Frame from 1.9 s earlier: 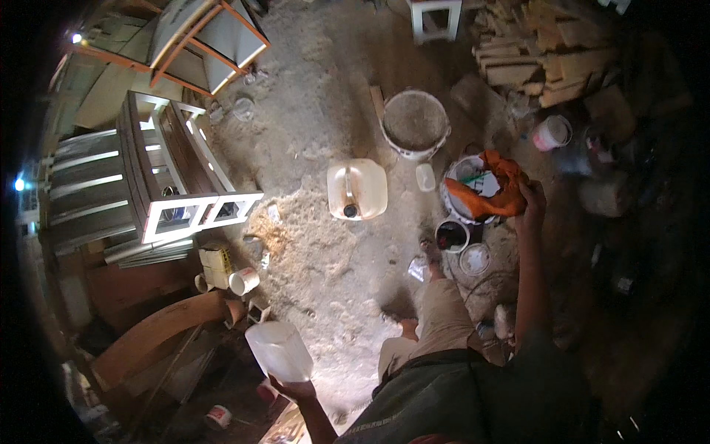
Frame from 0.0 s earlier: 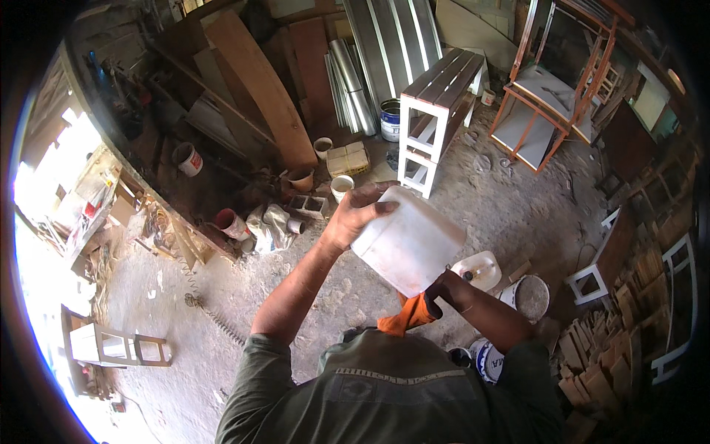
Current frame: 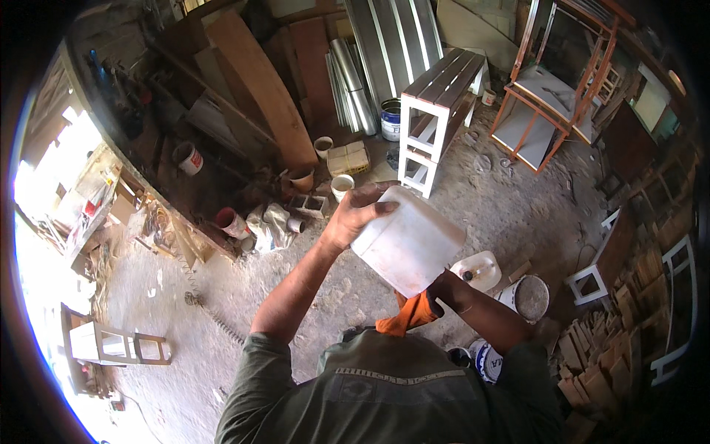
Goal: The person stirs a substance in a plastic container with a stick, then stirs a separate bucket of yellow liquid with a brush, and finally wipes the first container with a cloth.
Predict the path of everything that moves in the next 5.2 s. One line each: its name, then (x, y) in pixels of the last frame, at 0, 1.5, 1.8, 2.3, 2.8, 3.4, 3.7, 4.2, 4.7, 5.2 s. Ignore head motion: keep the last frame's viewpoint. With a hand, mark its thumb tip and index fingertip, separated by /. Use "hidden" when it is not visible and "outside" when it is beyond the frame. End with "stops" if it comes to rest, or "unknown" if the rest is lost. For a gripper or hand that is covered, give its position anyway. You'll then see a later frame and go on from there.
translucent white cut-open plastic container: (408, 241) (382, 240) (363, 231) (365, 243) (400, 259) (399, 265) (417, 258) (423, 247) (434, 233) (422, 219)
orange cloth: (410, 314) (440, 278) (482, 263) (474, 283) (448, 278) (430, 314) (453, 298) (406, 316) (442, 286) (431, 280)
left hand: (392, 207)/(397, 188) (352, 205)/(379, 204) (332, 214)/(359, 206) (332, 213)/(362, 207) (374, 223)/(384, 219) (382, 229)/(396, 209) (388, 226)/(396, 197) (398, 215)/(411, 196) (394, 192)/(400, 177) (369, 185)/(402, 177)
right hand: (396, 252)/(393, 236) (491, 266)/(462, 255) (543, 261)/(528, 242) (481, 282)/(480, 267) (402, 311)/(394, 301) (395, 316)/(389, 303) (407, 305)/(403, 289) (395, 257)/(396, 239) (405, 254)/(410, 233) (406, 245)/(412, 223)

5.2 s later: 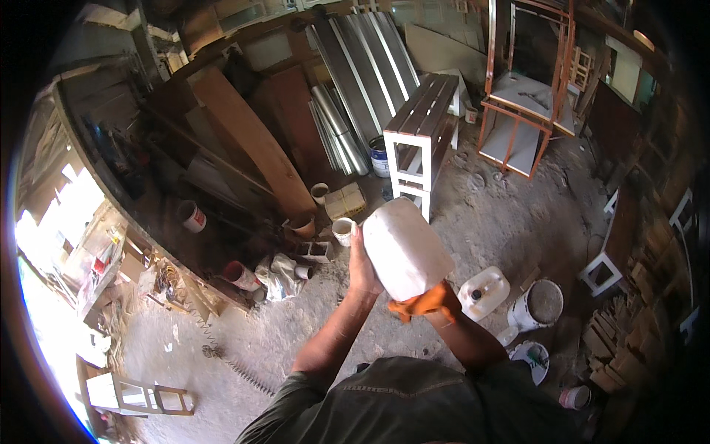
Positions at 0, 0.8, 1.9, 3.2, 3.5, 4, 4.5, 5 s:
translucent white cut-open plastic container: (406, 249) (420, 249) (405, 253) (368, 232) (363, 244) (371, 243) (423, 249) (415, 236)
orange cloth: (427, 303) (435, 302) (410, 303) (417, 289) (449, 294) (549, 345) (447, 310) (430, 300)
left hand: (351, 226)/(383, 214) (370, 227)/(403, 219) (366, 235)/(376, 223) (333, 223)/(355, 211) (333, 239)/(354, 225) (343, 234)/(370, 221) (391, 239)/(408, 232) (380, 222)/(396, 213)
right hand: (399, 275)/(402, 254) (403, 267)/(408, 242) (381, 271)/(386, 240) (417, 281)/(419, 255) (446, 292)/(448, 266) (548, 332)/(559, 320) (424, 311)/(425, 288) (400, 286)/(395, 271)

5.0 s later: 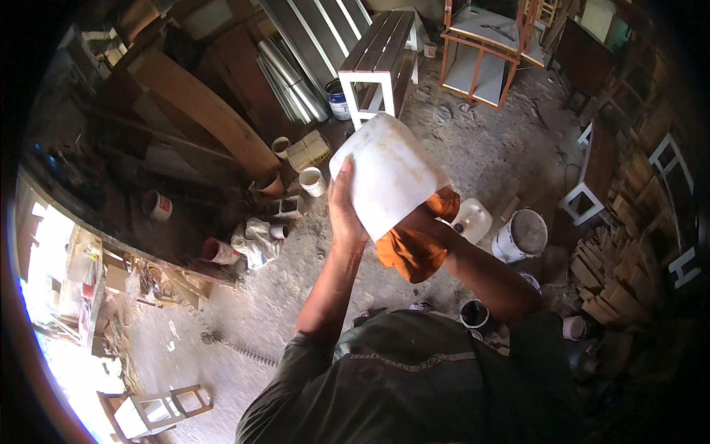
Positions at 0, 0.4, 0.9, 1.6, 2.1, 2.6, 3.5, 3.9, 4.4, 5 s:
translucent white cut-open plastic container: (388, 175) (350, 128) (370, 146) (375, 108) (406, 104) (416, 108) (419, 120) (438, 167) (441, 188) (440, 184)
orange cloth: (415, 244) (436, 243) (479, 231) (509, 234) (518, 251) (547, 248) (478, 220) (443, 240) (482, 246) (444, 258)
left hand: (345, 165)/(362, 153) (303, 121)/(329, 108) (324, 134)/(357, 118) (325, 106)/(371, 71) (362, 106)/(407, 74) (369, 110)/(403, 84) (357, 126)/(398, 107) (382, 154)/(403, 134) (398, 177)/(384, 131) (372, 163)/(379, 114)
right hand: (379, 233)/(371, 217) (412, 250)/(411, 225) (527, 246)/(523, 210) (498, 235)/(524, 208) (511, 250)/(535, 224) (543, 236)/(575, 221) (531, 230)/(506, 205) (461, 178)/(435, 156) (443, 197)/(421, 164) (438, 202)/(424, 154)

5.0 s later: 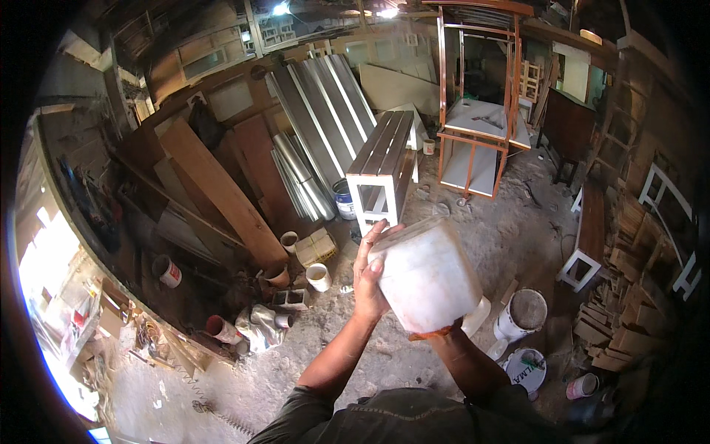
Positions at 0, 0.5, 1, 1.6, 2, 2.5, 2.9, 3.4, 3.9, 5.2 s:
translucent white cut-open plastic container: (427, 275) (431, 299) (426, 280) (418, 290) (402, 295) (408, 294) (410, 298) (399, 305) (397, 308) (338, 309)
orange cloth: (435, 332) (464, 355) (446, 330) (459, 322) (438, 330) (434, 334) (450, 326) (449, 322) (447, 318) (449, 376)
left hand: (377, 263)/(381, 224) (389, 301)/(389, 248) (397, 274)/(376, 243) (383, 276)/(375, 259) (362, 280)/(367, 259) (370, 274)/(369, 260) (379, 284)/(377, 276) (364, 293)/(364, 272) (366, 298)/(363, 285) (312, 292)/(331, 288)
right hand: (427, 289)/(416, 254) (452, 321)/(442, 274) (448, 298)/(418, 264) (426, 301)/(406, 272) (402, 313)/(391, 280) (409, 318)/(401, 288) (380, 321)/(392, 291) (377, 317)/(388, 293) (375, 314)/(384, 292) (468, 380)/(468, 370)

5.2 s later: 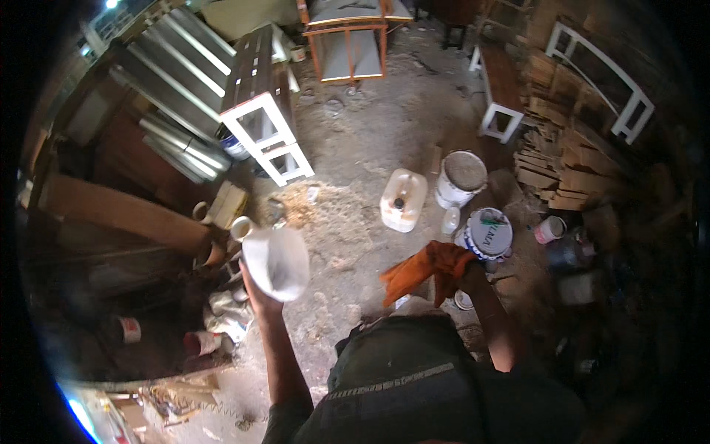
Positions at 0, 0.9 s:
translucent white cut-open plastic container: (276, 263) (328, 270)
orange cloth: (428, 272) (516, 191)
left hand: (241, 262)/(257, 244) (305, 262)/(312, 249)
right hand: (449, 268)/(443, 258) (538, 176)/(536, 174)

